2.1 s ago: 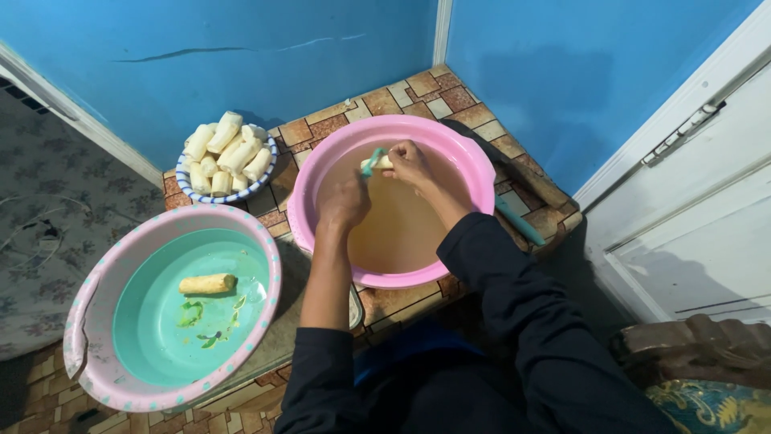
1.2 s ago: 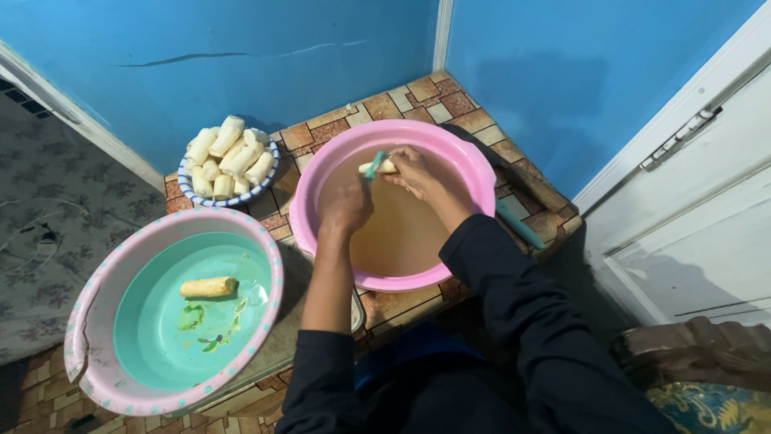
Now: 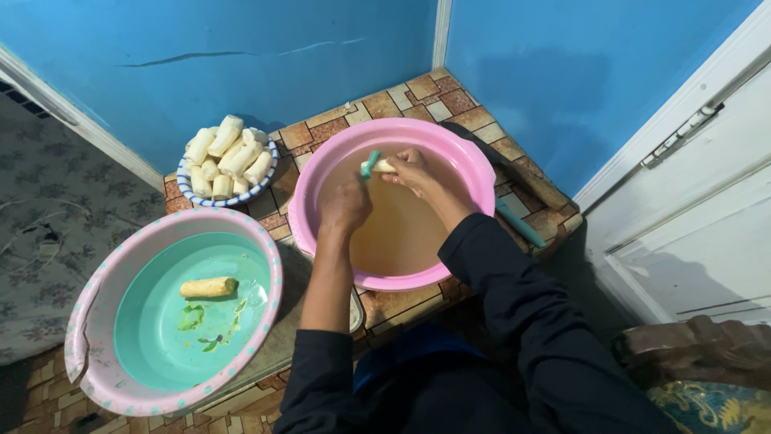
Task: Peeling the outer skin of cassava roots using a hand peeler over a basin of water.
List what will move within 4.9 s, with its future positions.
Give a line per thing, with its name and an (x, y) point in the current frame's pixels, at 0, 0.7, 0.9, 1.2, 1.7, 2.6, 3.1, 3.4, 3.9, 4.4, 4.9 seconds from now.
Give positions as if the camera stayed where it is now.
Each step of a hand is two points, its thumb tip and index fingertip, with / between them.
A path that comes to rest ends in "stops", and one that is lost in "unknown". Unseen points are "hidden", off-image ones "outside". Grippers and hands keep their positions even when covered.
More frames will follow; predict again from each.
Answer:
left hand: (362, 187)/(359, 182) (370, 189)/(370, 184) (366, 186)/(360, 173) (367, 186)/(366, 191) (359, 185)/(353, 184) (363, 185)/(356, 177) (361, 187)/(354, 183) (359, 188)/(352, 186) (361, 193)/(356, 188) (374, 192)/(372, 195) (368, 185)/(368, 187)

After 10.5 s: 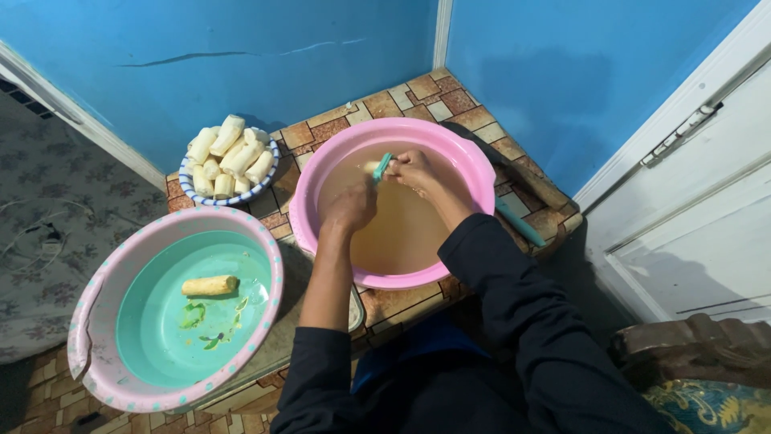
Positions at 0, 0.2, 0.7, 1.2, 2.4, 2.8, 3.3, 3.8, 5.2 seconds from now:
teal hand peeler: (382, 168) (365, 169) (367, 166) (381, 167) (368, 167) (376, 168) (364, 166) (372, 164) (372, 153)
left hand: (374, 193)/(370, 189) (364, 188)/(356, 186) (365, 187)/(357, 189) (371, 191)/(370, 190) (366, 188)/(362, 194) (369, 195)/(365, 190) (361, 185)/(357, 184) (366, 187)/(361, 184) (363, 178)/(363, 178)

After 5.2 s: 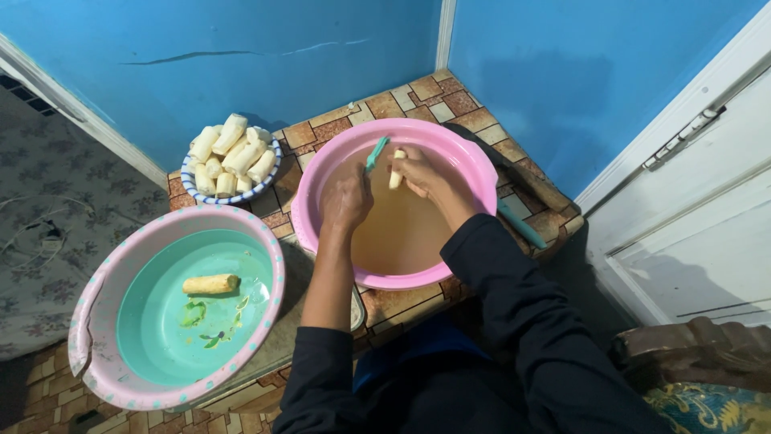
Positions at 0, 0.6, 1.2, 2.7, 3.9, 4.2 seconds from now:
left hand: (367, 178)/(366, 178) (367, 173)/(367, 174) (368, 179)/(363, 171) (370, 179)/(363, 190) (368, 178)/(364, 185) (373, 178)/(368, 196)
right hand: (387, 165)/(388, 150) (382, 172)/(388, 148) (383, 176)/(390, 155) (382, 181)/(387, 170) (382, 179)/(390, 166) (383, 180)/(393, 169)

